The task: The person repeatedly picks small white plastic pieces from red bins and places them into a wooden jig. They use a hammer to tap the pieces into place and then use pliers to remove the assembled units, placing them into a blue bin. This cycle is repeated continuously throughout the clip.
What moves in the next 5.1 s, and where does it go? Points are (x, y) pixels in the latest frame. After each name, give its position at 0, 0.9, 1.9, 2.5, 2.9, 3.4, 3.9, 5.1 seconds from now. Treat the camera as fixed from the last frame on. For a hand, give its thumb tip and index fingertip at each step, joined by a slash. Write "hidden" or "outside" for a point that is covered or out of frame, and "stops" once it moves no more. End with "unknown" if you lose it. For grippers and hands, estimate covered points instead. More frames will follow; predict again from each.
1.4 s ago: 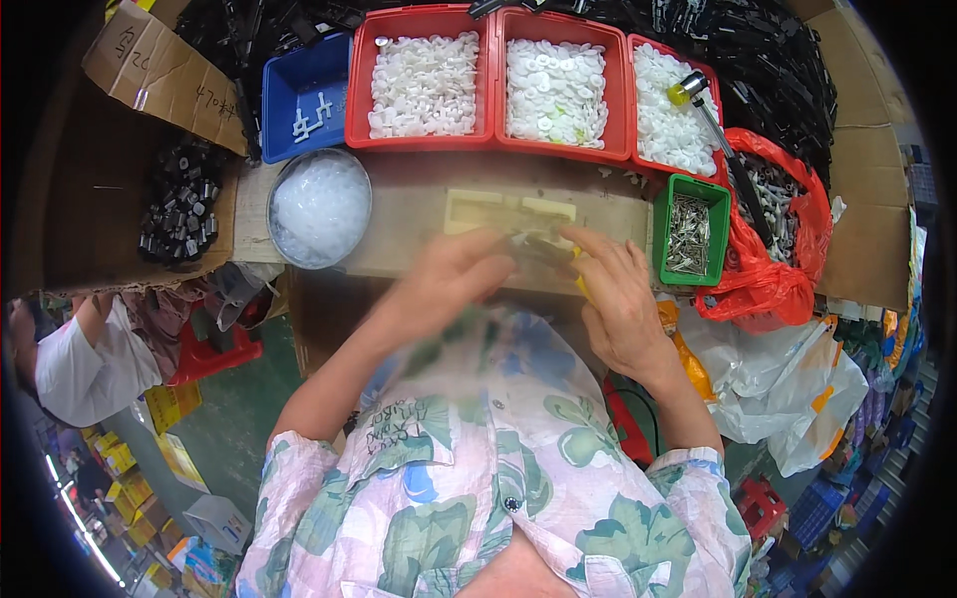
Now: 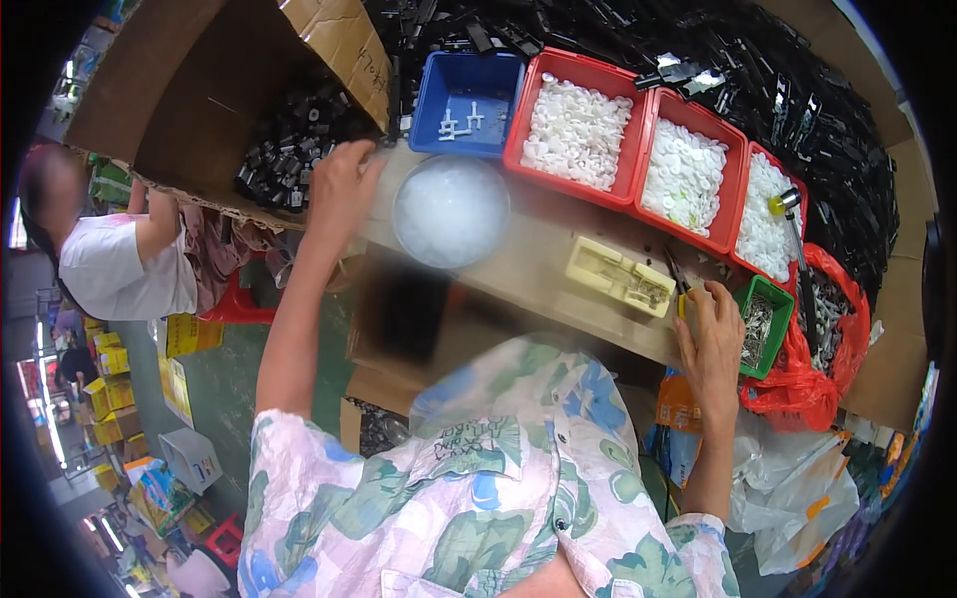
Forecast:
black plastic housing: hidden hidden (660, 249) (671, 269) (629, 270) (607, 266) (604, 268) hidden
bunch of small silver motors: hidden hidden hidden (414, 122) (387, 163) (385, 169) (367, 166) (540, 250)
left hand: (379, 163)/(371, 155) (393, 114)/(380, 111) (393, 161)/(394, 147) (424, 129)/(407, 124) (396, 168)/(379, 156) (384, 189)/(385, 149) (376, 175)/(373, 146) (532, 288)/(536, 257)
right hand: (685, 322)/(699, 293) (661, 278)/(664, 255) (652, 280)/(666, 268) (666, 305)/(682, 296) (652, 302)/(662, 292) (634, 293)/(638, 286) (648, 305)/(640, 287) (591, 263)/(594, 250)

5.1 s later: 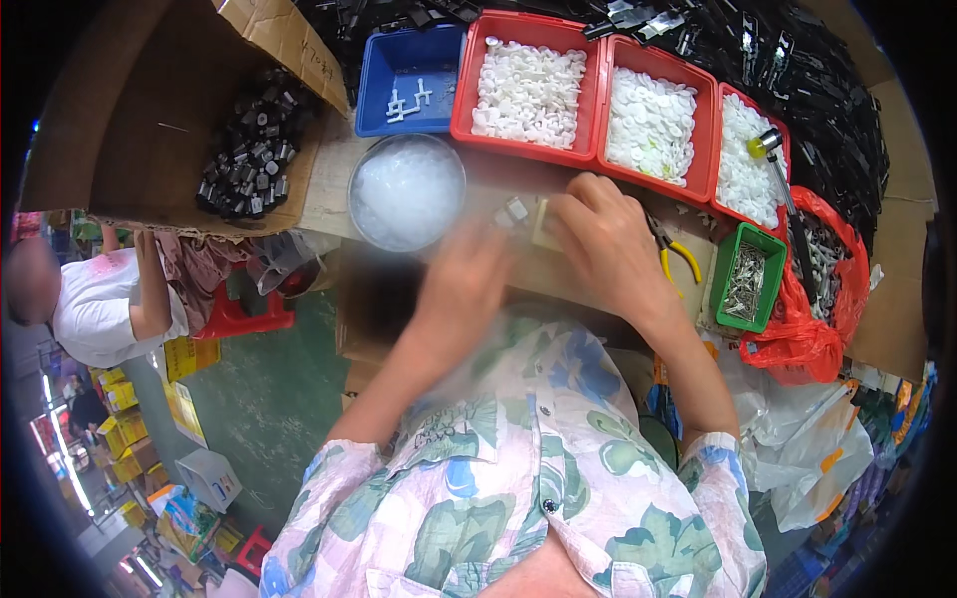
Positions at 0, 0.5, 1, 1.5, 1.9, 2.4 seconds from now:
left hand: (503, 262)/(503, 229) (487, 293)/(471, 256) (475, 284)/(460, 243) (508, 269)/(509, 228) (533, 254)/(543, 218) (534, 253)/(550, 219)
right hand: (561, 227)/(563, 214) (534, 219)/(534, 203) (528, 217)/(528, 199) (561, 211)/(557, 186) (574, 239)/(574, 217) (568, 241)/(566, 220)

